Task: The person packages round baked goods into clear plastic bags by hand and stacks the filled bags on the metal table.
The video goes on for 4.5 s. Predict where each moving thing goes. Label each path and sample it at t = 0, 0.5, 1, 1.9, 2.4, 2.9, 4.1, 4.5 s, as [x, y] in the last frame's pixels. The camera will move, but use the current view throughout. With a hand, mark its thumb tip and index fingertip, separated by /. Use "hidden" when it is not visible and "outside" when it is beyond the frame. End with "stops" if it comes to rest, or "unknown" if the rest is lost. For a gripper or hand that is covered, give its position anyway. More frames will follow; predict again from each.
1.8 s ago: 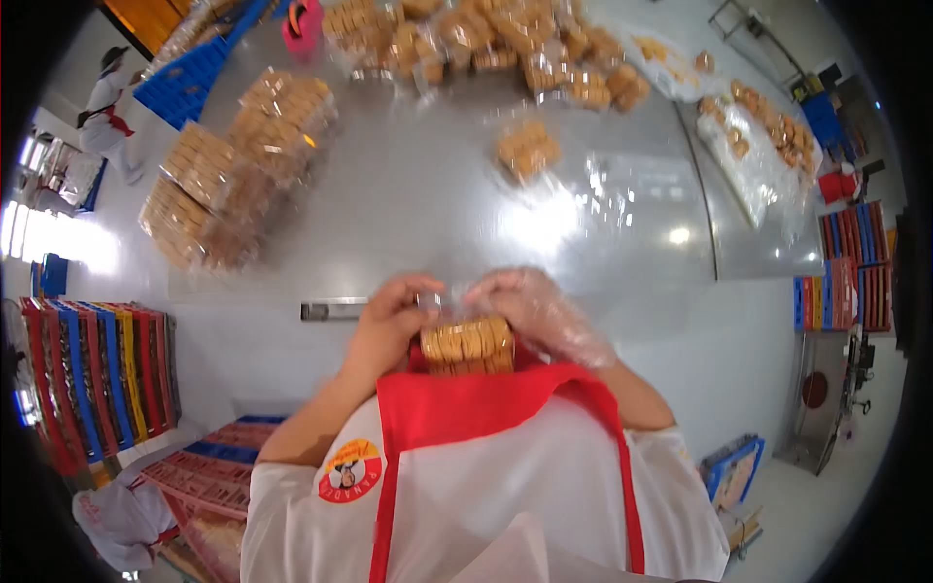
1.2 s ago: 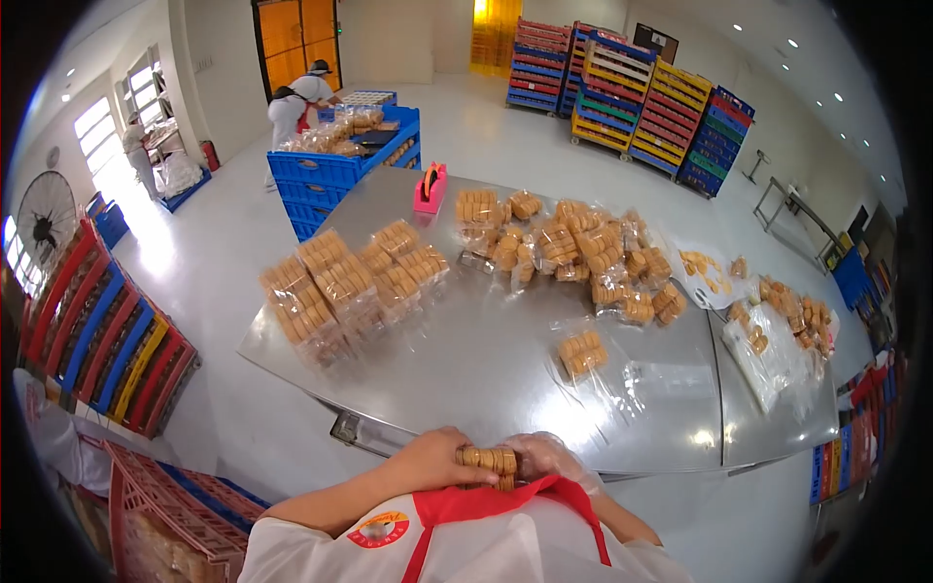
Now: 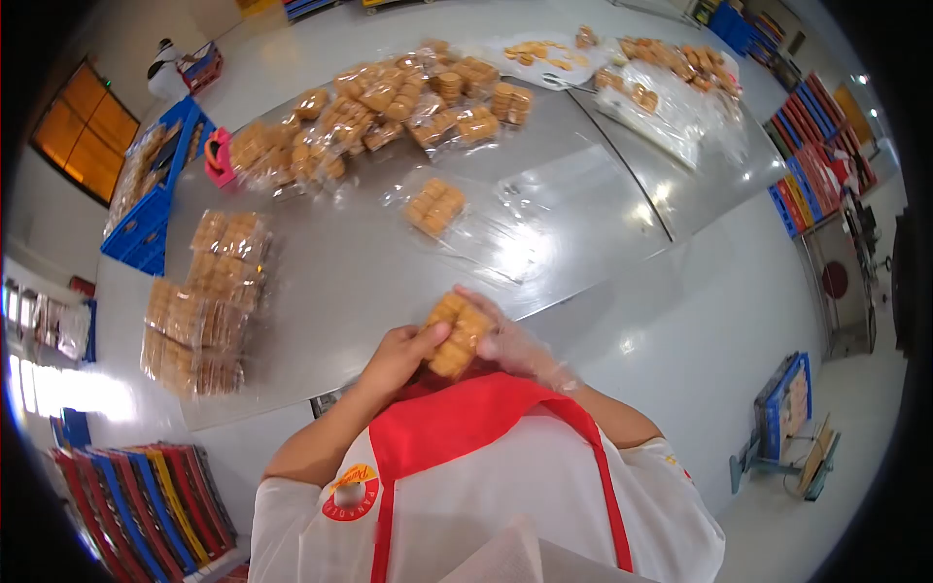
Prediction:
small wrapped pack of round biscuits: [456, 334] [618, 273] [575, 213] [490, 250] [467, 261] [452, 248] [401, 207] [402, 198]
long clear bag with biscuits: [439, 210] [439, 210] [446, 197] [476, 252] [465, 266] [458, 258] [409, 218] [410, 212]
left hand: [444, 324]/[449, 343] [544, 255]/[554, 239] [519, 213]/[537, 176] [582, 288]/[578, 251] [580, 311]/[577, 273] [588, 313]/[582, 272] [493, 311]/[479, 320] [424, 289]/[413, 314]
right hand: [475, 340]/[458, 295] [635, 270]/[624, 247] [586, 224]/[577, 188] [524, 249]/[506, 250] [485, 252]/[472, 257] [487, 246]/[476, 252] [401, 239]/[403, 240] [397, 237]/[398, 243]

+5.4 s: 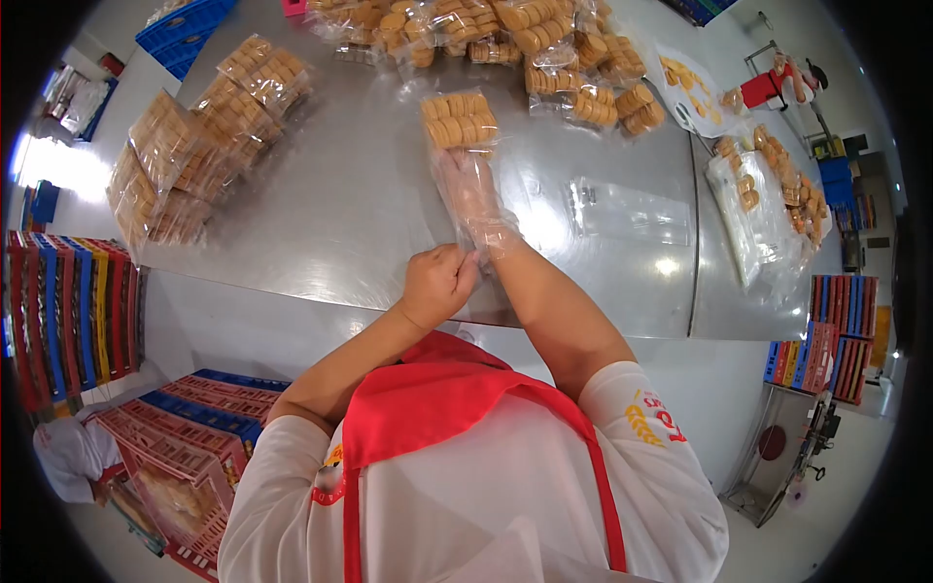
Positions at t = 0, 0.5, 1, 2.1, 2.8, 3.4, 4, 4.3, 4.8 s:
left hand: [474, 259]/[461, 268] [470, 281]/[451, 282] [399, 218]/[388, 220] [385, 191]/[378, 195] stops
right hand: [440, 151]/[437, 166] [450, 193]/[451, 186] [521, 273]/[519, 267] [646, 303]/[642, 304] [645, 299]/[643, 300] [645, 300]/[644, 302] [646, 304]/[644, 305] [646, 302]/[645, 304] [657, 297]/[654, 300]

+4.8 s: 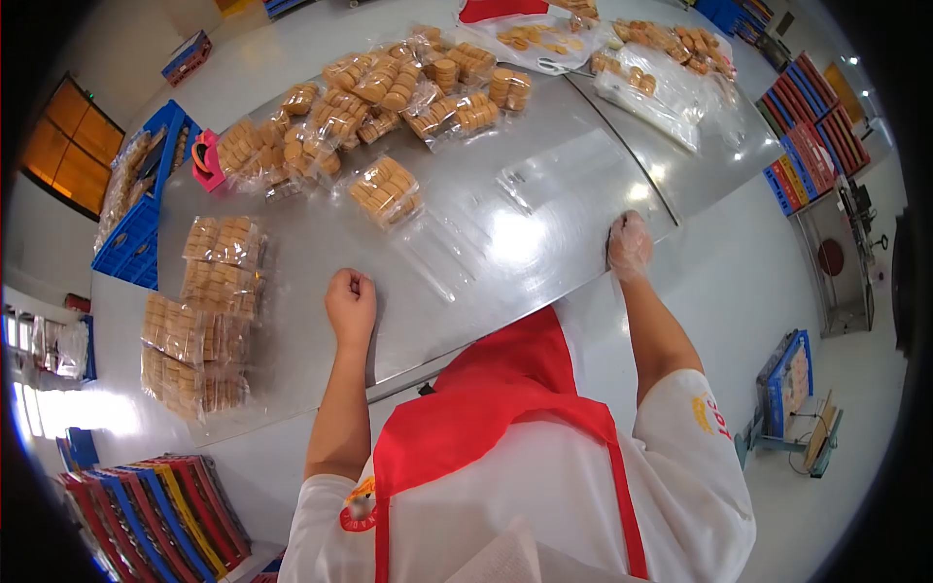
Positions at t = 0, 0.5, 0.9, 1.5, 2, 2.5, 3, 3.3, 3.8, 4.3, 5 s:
long clear bag with biscuits: [389, 197] [389, 197] [392, 191] [441, 247] [448, 241] [415, 254] [419, 273] [420, 274] [426, 283] stops
left hand: [362, 277]/[359, 282] [372, 279]/[370, 273] [403, 236]/[410, 224] [375, 262]/[362, 223] [451, 277]/[408, 218] [430, 283]/[390, 231] [410, 288]/[373, 251] [416, 285]/[419, 273] [409, 293]/[406, 296] [411, 289]/[409, 291] [414, 298]/[409, 296]
right hand: [622, 214]/[623, 218] [621, 218]/[622, 218] [623, 217]/[624, 220] [581, 228]/[578, 226] [487, 217]/[463, 214] [482, 166]/[497, 178] [436, 211]/[454, 216] [420, 219]/[441, 231] [488, 221]/[489, 234] [473, 207]/[479, 225] [479, 184]/[487, 207]

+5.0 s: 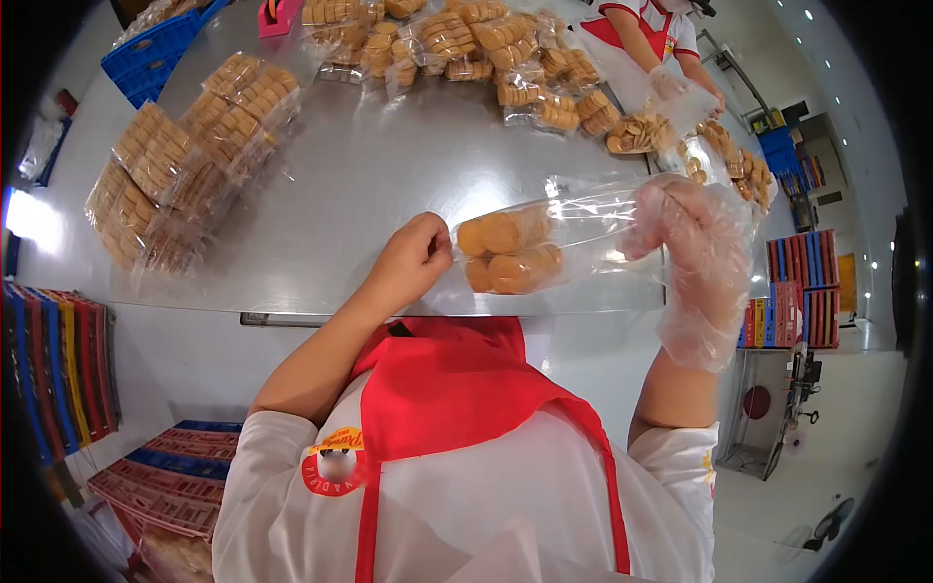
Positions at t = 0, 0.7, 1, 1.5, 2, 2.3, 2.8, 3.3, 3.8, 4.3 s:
long clear bag with biscuits: [512, 249] [579, 239] [513, 185] [507, 167] [522, 193] [513, 180] [600, 234] [607, 229] [594, 208] [531, 216]
left hand: [441, 249]/[438, 245] [529, 260]/[476, 102] [478, 183]/[466, 43] [521, 170]/[417, 46] [528, 185]/[474, 60] [528, 162]/[457, 74] [578, 332]/[513, 119] [593, 325]/[496, 116] [582, 323]/[501, 142] [539, 288]/[375, 161]
right hand: [648, 195]/[637, 216] [859, 146]/[785, 55] [639, 159]/[508, 126] [601, 199]/[541, 132] [596, 191]/[523, 155] [585, 188]/[533, 158] [646, 216]/[581, 168] [653, 239]/[607, 195] [638, 239]/[604, 189] [627, 249]/[650, 197]

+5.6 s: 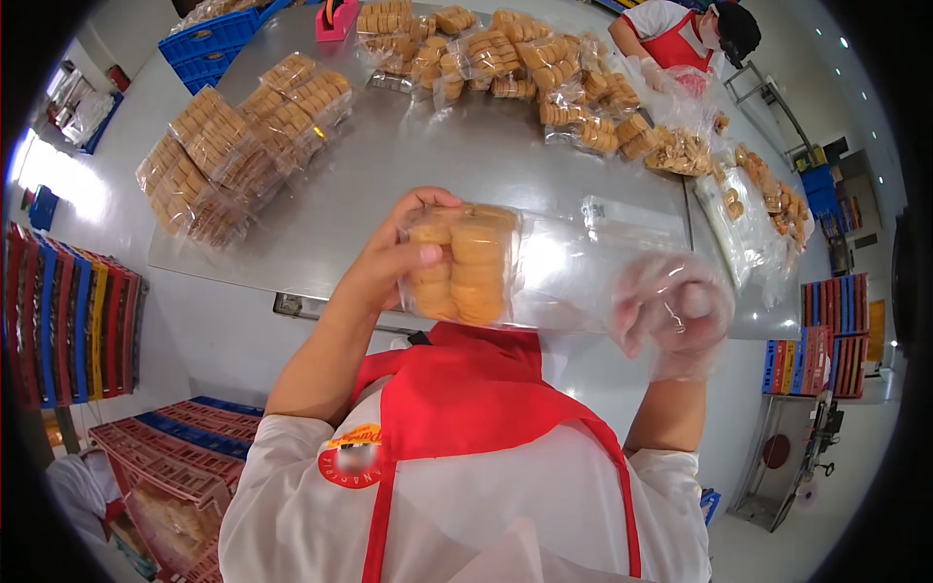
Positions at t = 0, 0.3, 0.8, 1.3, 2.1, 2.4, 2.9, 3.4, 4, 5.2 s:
long clear bag with biscuits: [466, 265] [478, 308] [473, 312] [470, 303] [481, 256] [520, 218] [490, 231] [464, 182] stops
small wrapped pack of round biscuits: [551, 61] [551, 61] [551, 61] [551, 61] [551, 61] [551, 61] [551, 61] [551, 61] [552, 63] [508, 306]
left hand: [434, 253]/[453, 201] [457, 262]/[474, 250] [453, 278]/[480, 248] [452, 342]/[480, 253] [429, 286]/[453, 211] [436, 281]/[446, 196] [478, 270]/[478, 178] [462, 225]/[431, 157] [411, 227]/[404, 201] [503, 323]/[508, 256]
right hand: [683, 290]/[646, 301] [550, 301]/[541, 319] [505, 339]/[504, 351] [483, 345]/[492, 359] [573, 226]/[575, 229] [571, 166]/[577, 160] [573, 154]/[565, 131] [569, 225]/[572, 209] [549, 90]/[570, 77] [587, 235]/[588, 230]

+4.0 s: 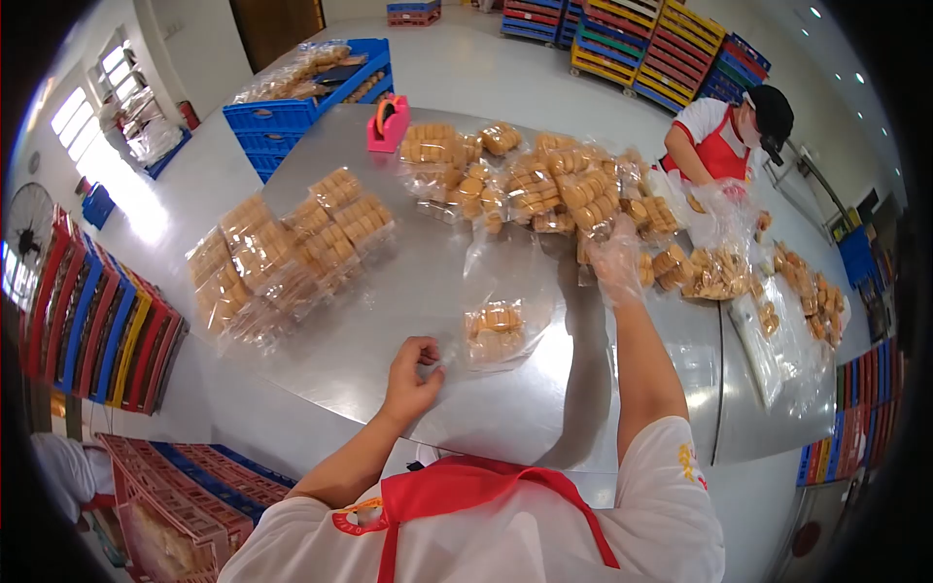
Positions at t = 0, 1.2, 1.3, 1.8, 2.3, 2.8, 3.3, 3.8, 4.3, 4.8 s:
small wrapped pack of round biscuits: [590, 200] [515, 460] [499, 461] [486, 482] [476, 493] [471, 484] [475, 487] [479, 465] [516, 439] [584, 244]
left hand: [440, 370]/[434, 345] [505, 480]/[520, 420] [496, 473]/[508, 421] [476, 446]/[472, 449] [480, 461]/[483, 457] [453, 459]/[477, 454] [453, 475]/[472, 460] [468, 443]/[476, 443] [454, 407]/[465, 400] [485, 257]/[482, 252]
right hand: [585, 235]/[607, 218] [585, 428]/[590, 416] [605, 433]/[594, 406] [517, 455]/[511, 457] [501, 460]/[497, 456] [492, 463]/[484, 452] [494, 475]/[484, 461] [468, 486]/[487, 441] [514, 445]/[508, 394] [597, 280]/[599, 181]

